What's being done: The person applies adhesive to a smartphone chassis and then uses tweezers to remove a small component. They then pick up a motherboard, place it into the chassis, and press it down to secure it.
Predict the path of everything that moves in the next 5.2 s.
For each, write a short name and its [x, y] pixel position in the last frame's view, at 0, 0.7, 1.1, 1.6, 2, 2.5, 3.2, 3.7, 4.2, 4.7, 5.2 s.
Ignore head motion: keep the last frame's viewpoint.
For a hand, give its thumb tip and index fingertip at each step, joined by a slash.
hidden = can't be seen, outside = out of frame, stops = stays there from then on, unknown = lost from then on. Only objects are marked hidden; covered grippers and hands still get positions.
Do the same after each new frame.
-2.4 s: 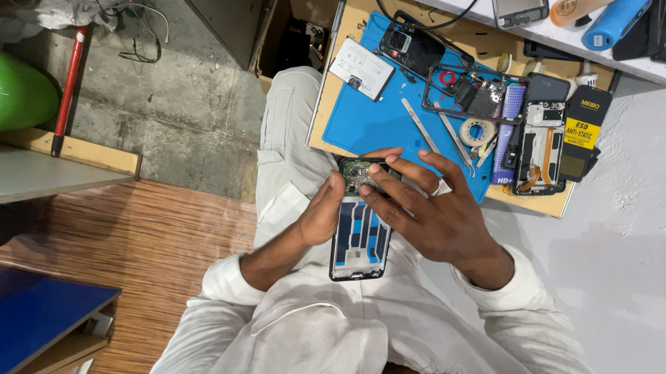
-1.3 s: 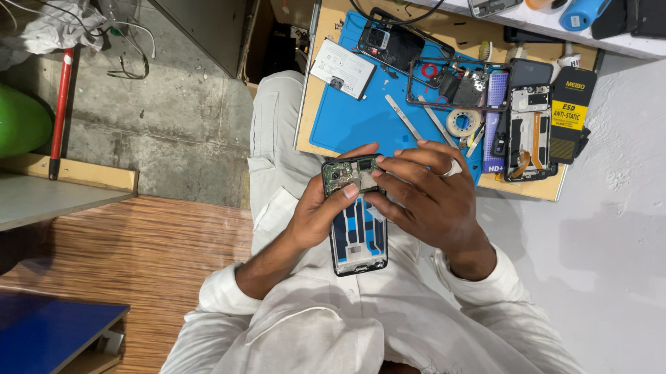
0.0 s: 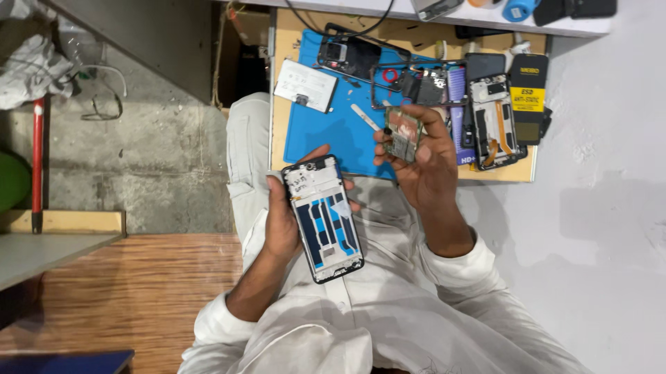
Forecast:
small green motherboard: [402, 135] [420, 126] [424, 134] [424, 138] [423, 136] [424, 132] [391, 141] [316, 186] stops
left hand: [263, 176]/[328, 148] [263, 175]/[323, 146] [265, 174]/[325, 146] [263, 175]/[323, 145] [258, 175]/[319, 145] [256, 173]/[320, 143] [243, 172]/[319, 140] [258, 172]/[328, 149] [258, 174]/[330, 150] stops
right hand: [423, 150]/[405, 119] [428, 135]/[418, 117] [450, 124]/[426, 125] [448, 121]/[427, 132] [446, 123]/[426, 134] [451, 120]/[430, 124] [407, 152]/[393, 123] [328, 211]/[326, 192] [324, 203]/[322, 188] [323, 200]/[319, 196] [325, 199]/[312, 197]

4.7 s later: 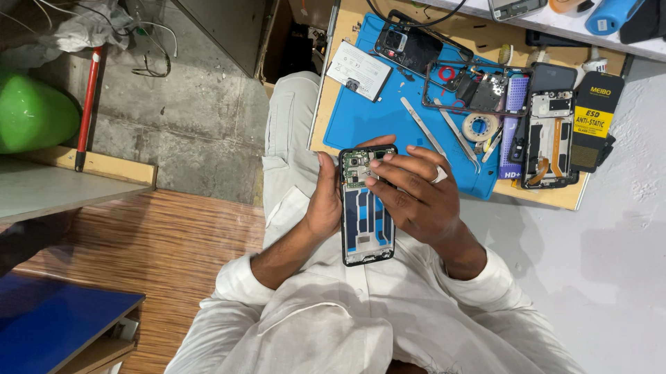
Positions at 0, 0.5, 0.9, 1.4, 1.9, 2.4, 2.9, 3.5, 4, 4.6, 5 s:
phone chassis with blue adhesive strips: [368, 206] [368, 206] [366, 207] [365, 208] [365, 212] [367, 213] [370, 212] [370, 215] stops
small green motherboard: [366, 168] [367, 168] [365, 169] [363, 168] [363, 174] [366, 173] [369, 177] [370, 182] [372, 185] [380, 185] [382, 184]
left hand: [315, 151]/[388, 142] [315, 153]/[387, 143] [316, 154]/[386, 144] [315, 154]/[385, 144] [367, 182]/[385, 152] [376, 186]/[389, 153] [378, 187]/[391, 153] [379, 191]/[389, 157] [379, 194]/[390, 162] [363, 186]/[396, 162] [342, 166]/[397, 160]
right hand: [369, 187]/[368, 181] [371, 187]/[361, 181] [373, 185]/[360, 176] [370, 188]/[356, 177] [361, 196]/[356, 183] [394, 194]/[396, 170] [408, 178]/[405, 151] [396, 188]/[402, 157] [384, 203]/[395, 168] [386, 208]/[404, 171] [392, 209]/[405, 172]

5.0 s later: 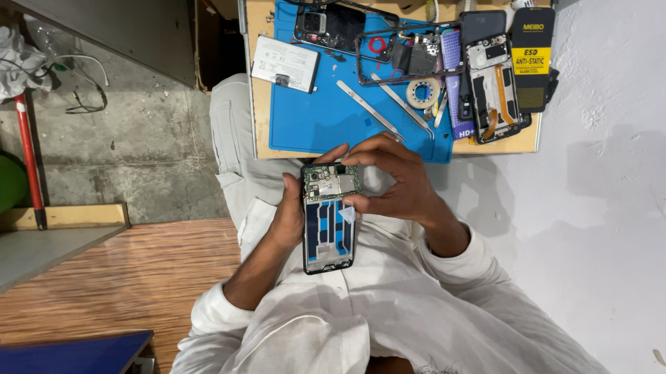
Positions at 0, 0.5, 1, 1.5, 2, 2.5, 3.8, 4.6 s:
phone chassis with blue adhesive strips: [329, 218] [325, 211] [304, 160] [297, 135] [304, 131] [299, 132] [302, 133] [310, 119]
small green motherboard: [331, 181] [357, 154] [352, 118] [356, 123] stops
hollow black phone frame: [409, 54] [409, 54] [409, 54] [409, 57] [441, 36] [524, 40] [401, 86] [401, 86]
phone body with orange flex cable stacked on dark cover: [492, 80] [492, 80] [492, 80] [492, 80] [492, 80] [492, 80] [489, 83] [448, 101]
left hand: [280, 176]/[342, 151] [273, 163]/[341, 144] [287, 136]/[296, 120] [290, 147]/[269, 105] [303, 137]/[258, 91] [300, 139]/[258, 91] [301, 139]/[257, 92] [327, 135]/[332, 108]
right hand: [346, 204]/[347, 163] [370, 170]/[368, 138] [358, 138]/[367, 111] [408, 102]/[417, 75] [460, 77]/[463, 70] [529, 84]/[516, 84] [468, 127]/[534, 86] [436, 159]/[502, 108]

